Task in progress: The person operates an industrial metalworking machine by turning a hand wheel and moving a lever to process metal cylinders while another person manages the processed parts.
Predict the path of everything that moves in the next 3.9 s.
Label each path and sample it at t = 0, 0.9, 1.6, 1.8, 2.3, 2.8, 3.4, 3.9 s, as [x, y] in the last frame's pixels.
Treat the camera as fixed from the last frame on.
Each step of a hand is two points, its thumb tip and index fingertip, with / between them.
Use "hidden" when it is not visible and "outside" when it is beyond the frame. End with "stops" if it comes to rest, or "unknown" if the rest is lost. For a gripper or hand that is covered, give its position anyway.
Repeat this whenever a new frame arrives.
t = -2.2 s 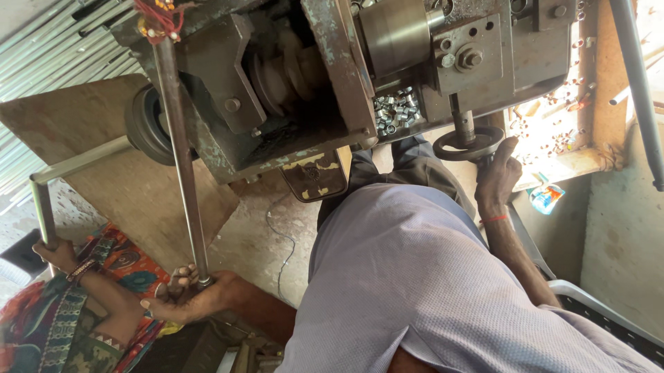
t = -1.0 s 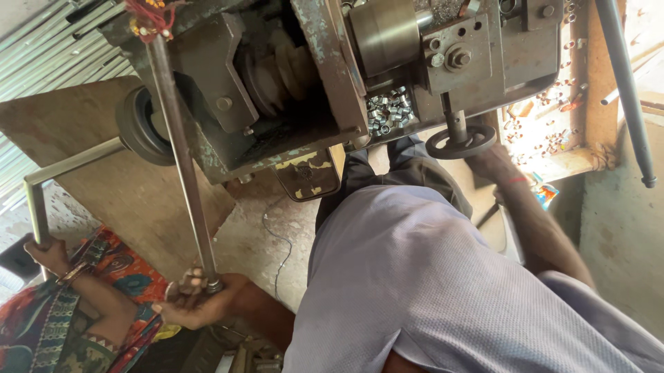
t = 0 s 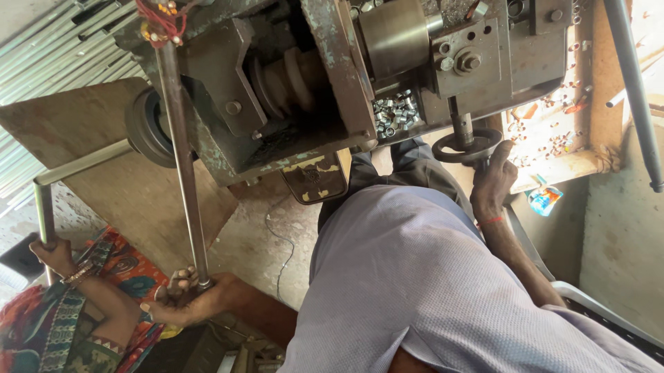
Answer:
left hand: [176, 291]/[146, 300] [149, 311]/[164, 288] [148, 311]/[166, 286] [149, 311]/[168, 287] [151, 313]/[166, 288] [151, 309]/[170, 289] [154, 314]/[167, 288] [163, 317]/[164, 298]
right hand: [512, 144]/[476, 157] [481, 152]/[478, 148] [455, 161]/[452, 155] [471, 152]/[466, 141] [512, 144]/[477, 164] [530, 141]/[493, 165] [483, 154]/[480, 163] [454, 155]/[457, 145]

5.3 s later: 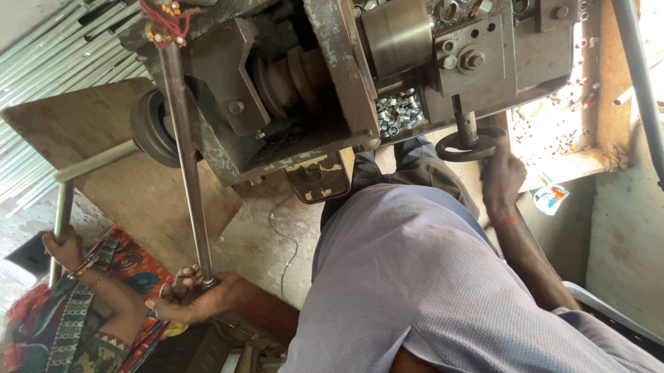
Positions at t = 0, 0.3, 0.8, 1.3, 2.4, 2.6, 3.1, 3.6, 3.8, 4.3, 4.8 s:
long steel lever: [189, 162] [187, 161] [194, 163] [196, 163] [200, 164] [201, 165] [201, 163] [203, 164] [202, 164] [203, 164] [193, 163]
left hand: [153, 309]/[163, 286] [145, 305]/[168, 285] [174, 311]/[176, 293] [165, 307]/[190, 288] [171, 306]/[189, 288] [169, 306]/[189, 289] [171, 306]/[191, 288] [172, 306]/[195, 288] [173, 305]/[195, 289] [173, 305]/[195, 289] [165, 297]/[172, 289]
right hand: [499, 140]/[481, 168] [459, 147]/[463, 150] [464, 150]/[464, 141] [444, 148]/[448, 143] [442, 150]/[444, 139] [442, 150]/[443, 137] [442, 149]/[445, 136] [443, 150]/[450, 134] [443, 150]/[451, 134] [444, 150]/[452, 139] [432, 158]/[442, 161]

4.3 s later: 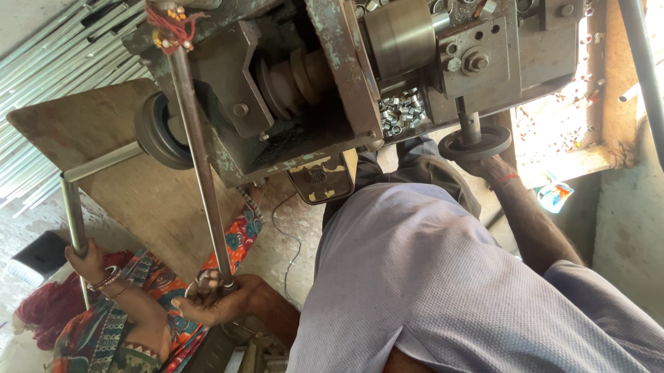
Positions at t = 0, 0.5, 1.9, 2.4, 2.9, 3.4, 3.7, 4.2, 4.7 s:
long steel lever: [201, 167] [192, 166] [187, 167] [187, 165] [197, 167] [202, 166] [186, 163] stops
left hand: [173, 306]/[195, 290] [165, 298]/[173, 290] [157, 308]/[157, 289] [148, 305]/[171, 288] [168, 314]/[189, 287] [180, 309]/[200, 290] [154, 307]/[160, 289] [143, 304]/[164, 285] [142, 304]/[165, 285]
right hand: [440, 150]/[449, 138] [428, 159]/[438, 161] [520, 138]/[486, 166] [453, 146]/[455, 150] [467, 147]/[468, 135] [448, 145]/[452, 127] [440, 161]/[443, 162] [455, 155]/[449, 163] [517, 141]/[482, 166]

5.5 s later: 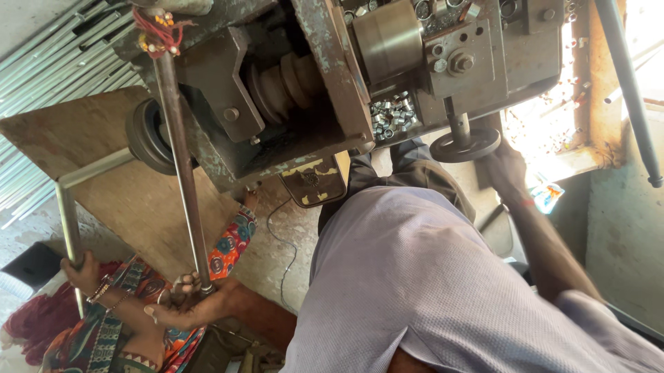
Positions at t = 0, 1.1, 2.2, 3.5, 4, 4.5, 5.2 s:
left hand: [145, 311]/[167, 292] [143, 313]/[166, 294] [146, 313]/[165, 292] [166, 318]/[194, 298] [167, 317]/[193, 300] [138, 322]/[169, 301] [134, 321]/[158, 297]
right hand: [473, 151]/[469, 147] [444, 159]/[445, 151] [472, 148]/[461, 165] [437, 149]/[443, 126] [437, 147]/[441, 132] [424, 161]/[425, 167] [473, 153]/[456, 170]

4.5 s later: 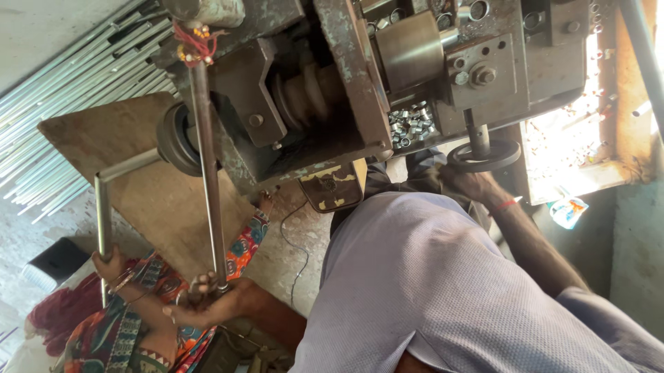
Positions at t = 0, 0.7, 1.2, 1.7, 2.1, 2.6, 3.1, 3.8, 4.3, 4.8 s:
left hand: [167, 314]/[194, 295] [163, 312]/[185, 292] [162, 310]/[184, 293] [161, 311]/[185, 296] [160, 313]/[184, 297] [170, 319]/[197, 300] [158, 312]/[183, 297] [160, 313]/[186, 299] [183, 306]/[160, 307] [166, 321]/[192, 301]
right hand: [442, 171]/[444, 177] [493, 164]/[475, 181] [536, 155]/[496, 176] [487, 161]/[478, 183] [490, 169]/[484, 166] [461, 163]/[465, 162] [457, 170]/[458, 163] [542, 151]/[505, 175] [491, 159]/[488, 161] [470, 160]/[473, 152]

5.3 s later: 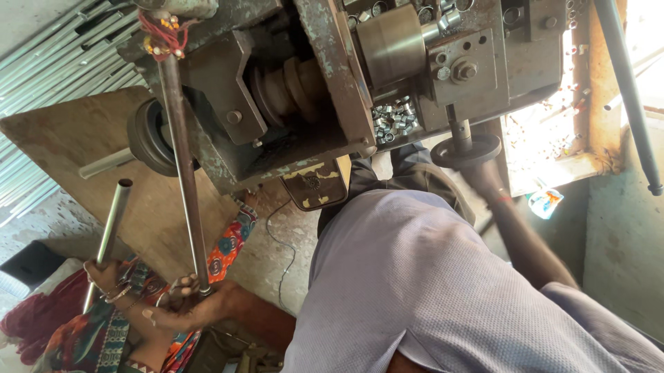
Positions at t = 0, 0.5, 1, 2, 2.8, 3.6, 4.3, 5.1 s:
left hand: [144, 314]/[169, 297] [146, 314]/[172, 298] [145, 315]/[171, 297] [146, 319]/[165, 298] [146, 315]/[169, 297] [152, 319]/[162, 298] [141, 319]/[165, 299] [162, 313]/[152, 303]
right hand: [454, 157]/[455, 154] [511, 147]/[475, 167] [483, 153]/[468, 170] [441, 168]/[445, 168] [506, 148]/[474, 172] [473, 156]/[468, 160] [445, 167]/[447, 159] [508, 145]/[475, 166]

